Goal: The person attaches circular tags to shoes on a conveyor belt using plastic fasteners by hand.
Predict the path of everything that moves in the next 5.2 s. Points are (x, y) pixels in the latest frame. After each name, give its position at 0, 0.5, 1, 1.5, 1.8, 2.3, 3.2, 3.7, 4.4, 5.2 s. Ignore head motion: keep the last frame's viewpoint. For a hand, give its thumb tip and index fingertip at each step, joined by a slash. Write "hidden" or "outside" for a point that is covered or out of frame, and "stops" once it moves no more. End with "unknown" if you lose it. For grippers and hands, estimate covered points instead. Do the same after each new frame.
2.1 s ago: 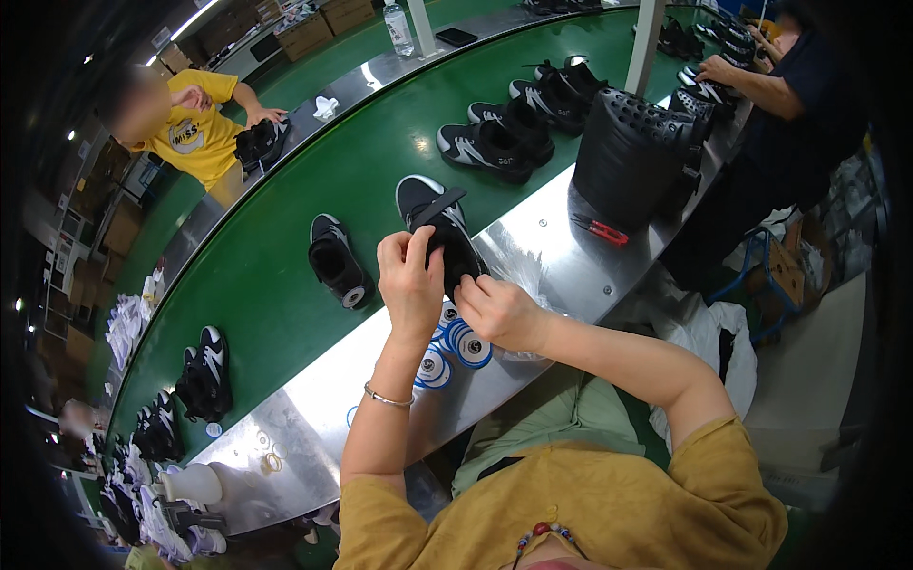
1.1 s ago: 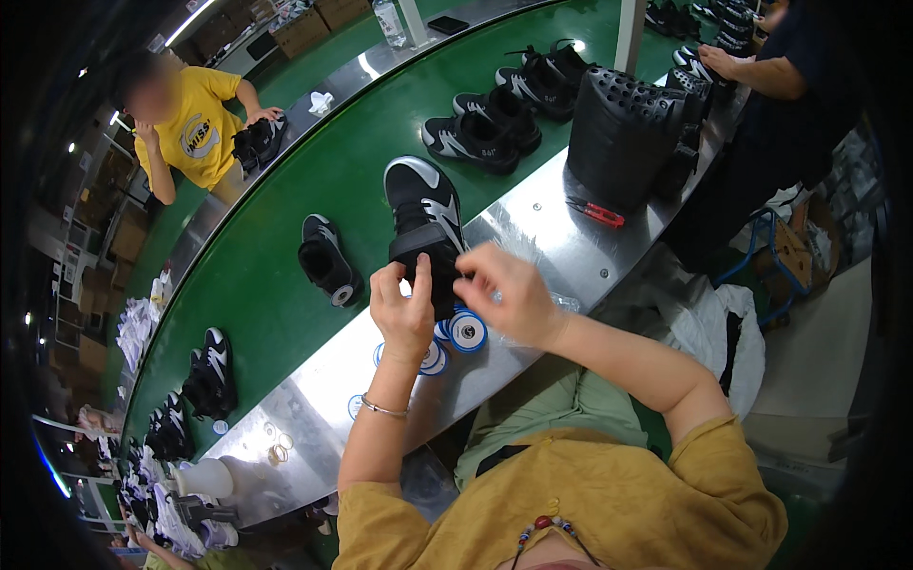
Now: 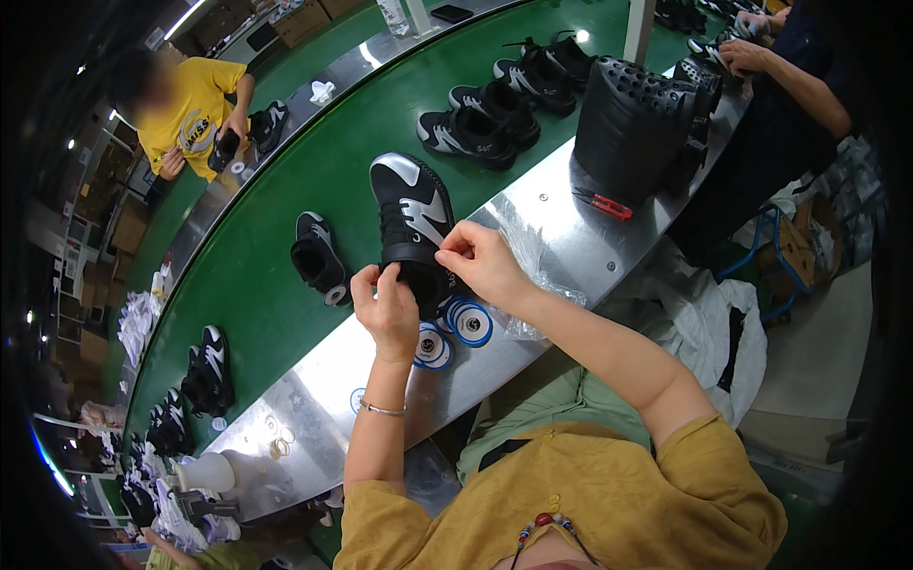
black and silver sneaker: (415, 228) (357, 211) (335, 242) stops
small stack of round blue and white tags: hidden (399, 266) (399, 266) (401, 269) (426, 271) (437, 276) (455, 284) stops
thin clear plastic fastener: hidden hidden hidden hidden hidden hidden (529, 214) (549, 163) (555, 262) (476, 307)
left hand: (392, 281)/(394, 266) (341, 215)/(342, 202) (377, 250)/(376, 248) (404, 276)/(401, 271) (419, 278)/(421, 271) (489, 298)/(481, 286) (540, 299)/(530, 274) (542, 298)/(531, 276) (477, 326)/(452, 301) (453, 307)/(454, 310)
right hand: (438, 255)/(446, 251) (520, 202)/(522, 199) (530, 219)/(533, 218) (535, 230)/(537, 230) (532, 233)/(533, 233) (510, 231)/(516, 227) (527, 204)/(529, 209) (571, 142)/(565, 147) (555, 253)/(555, 256) (481, 308)/(487, 310)

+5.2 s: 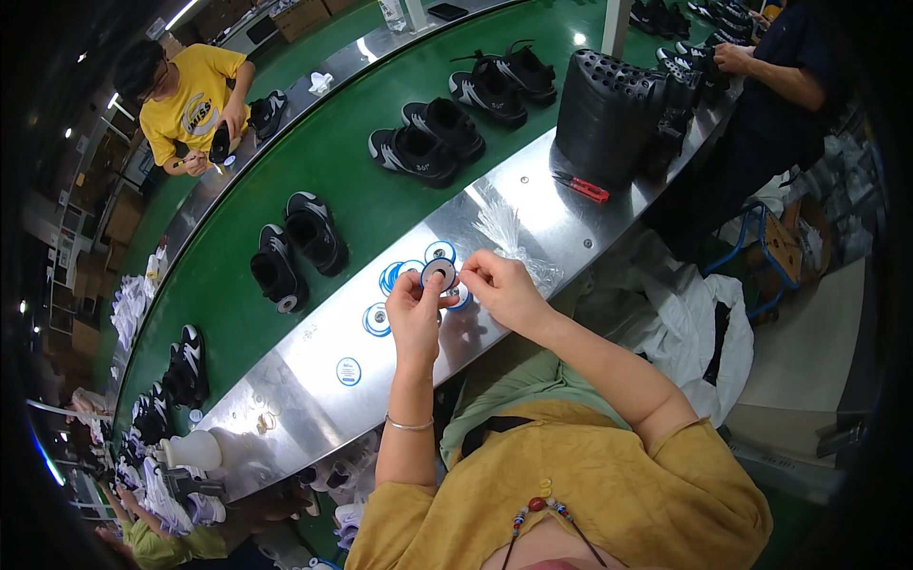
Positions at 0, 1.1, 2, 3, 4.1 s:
round blue and white tag: (439, 275) (437, 254) (466, 180) hidden hidden
thin clear plastic fastener: (459, 275) (433, 237) (447, 168) (422, 187) (406, 182)
left hand: (438, 275)/(438, 278) (428, 244)/(428, 241) (434, 176)/(431, 175) (414, 194)/(411, 193) (407, 188)/(411, 189)
right hand: (463, 276)/(469, 278) (440, 240)/(431, 236) (463, 165)/(464, 167) (442, 187)/(439, 183) (408, 181)/(405, 177)

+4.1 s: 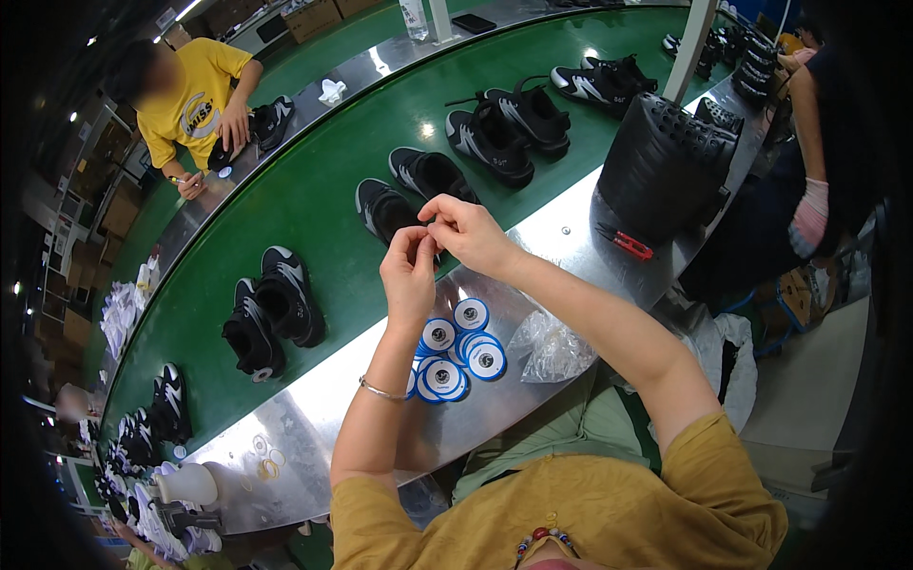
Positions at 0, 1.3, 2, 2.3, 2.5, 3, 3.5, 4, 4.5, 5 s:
round blue and white tag: hidden (416, 263) (407, 271) (432, 292) stops
thin clear plastic fastener: (429, 228) (410, 241) (408, 250) hidden hidden hidden hidden hidden hidden hidden
thin clear plastic fastener: hidden hidden hidden hidden hidden (520, 226) (519, 218) (605, 199) (588, 251) (562, 268)
left hand: (430, 235)/(434, 235) (409, 249)/(407, 232) (405, 254)/(401, 235) (388, 264)/(389, 262) (360, 279)/(357, 273) (563, 324)/(558, 303) (573, 323)/(566, 304) (532, 327)/(529, 305) (485, 301)/(461, 293) (485, 291)/(475, 284)
right hand: (433, 227)/(428, 221) (416, 241)/(411, 219) (412, 243)/(406, 221) (514, 218)/(510, 206) (549, 239)/(547, 233) (524, 231)/(524, 220) (519, 210)/(515, 206) (599, 205)/(592, 197) (581, 259)/(576, 250) (566, 274)/(555, 264)

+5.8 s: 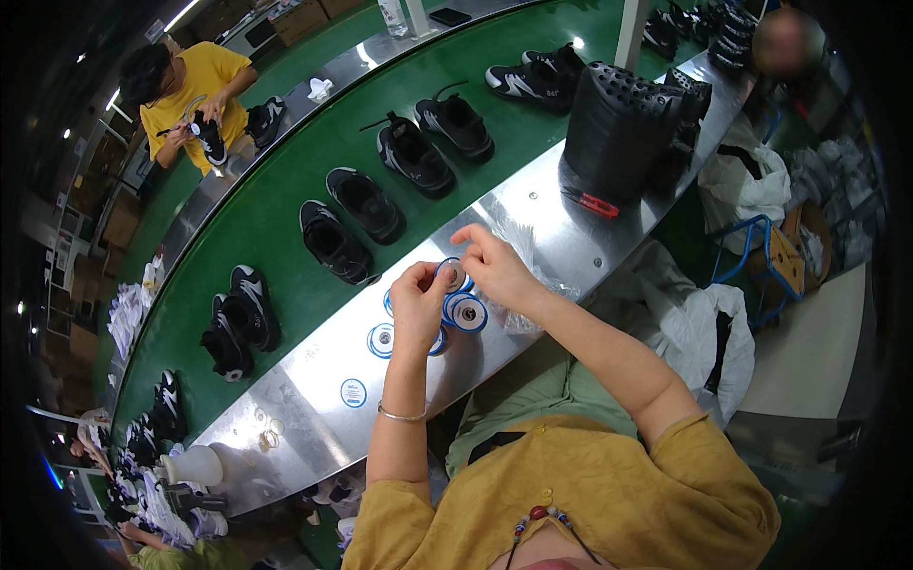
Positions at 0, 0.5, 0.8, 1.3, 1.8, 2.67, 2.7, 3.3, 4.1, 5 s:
black and silver sneaker: (415, 157) (415, 157) (415, 157) (415, 157) (415, 157) (415, 157) (415, 157) (415, 157) (415, 157) (360, 176)
round blue and white tag: (451, 275) (445, 278) (445, 275) (440, 173) (434, 156) (413, 175) (414, 173) (408, 177) (393, 192) hidden
thin clear plastic fastener: (458, 258) (451, 260) (442, 255) (431, 191) (430, 176) (416, 170) (418, 169) (410, 176) (396, 190) hidden
left hand: (451, 269)/(448, 272) (447, 267)/(452, 269) (437, 256)/(439, 261) (415, 198)/(419, 201) (420, 178)/(419, 185) (394, 175)/(397, 174) (396, 174)/(399, 171) (405, 180)/(407, 181) (397, 194)/(393, 179) (366, 199)/(353, 205)
right hand: (467, 259)/(459, 244) (458, 261)/(448, 247) (450, 259)/(445, 258) (453, 183)/(451, 185) (446, 170)/(445, 171) (434, 166)/(429, 158) (434, 165)/(429, 156) (414, 171)/(415, 173) (399, 192)/(400, 191) (390, 197)/(391, 193)

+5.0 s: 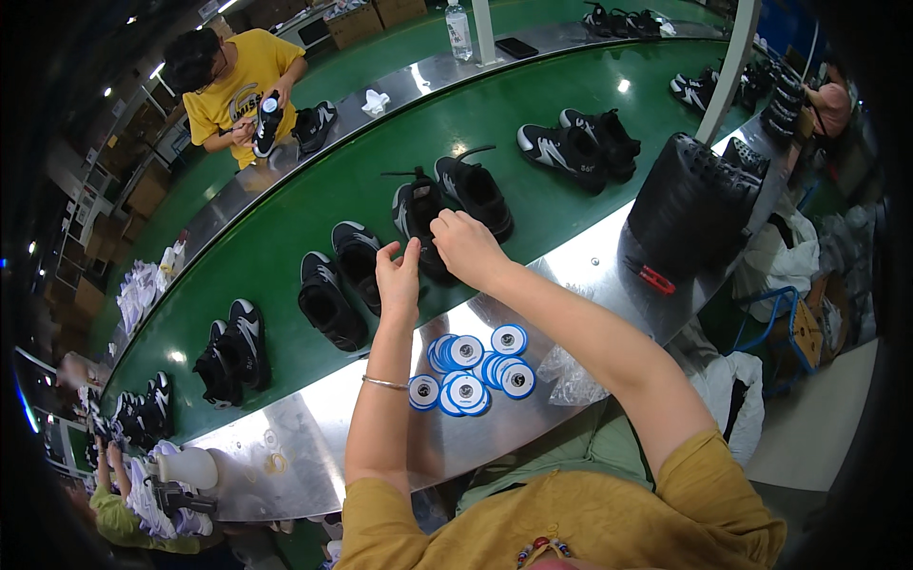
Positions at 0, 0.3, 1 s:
black and silver sneaker: (424, 225) (440, 253) (556, 405)
left hand: (415, 240)/(398, 242) (446, 267)/(409, 244) (509, 359)/(470, 319)
right hand: (441, 243)/(444, 238) (477, 298)/(480, 269) (556, 366)/(543, 353)

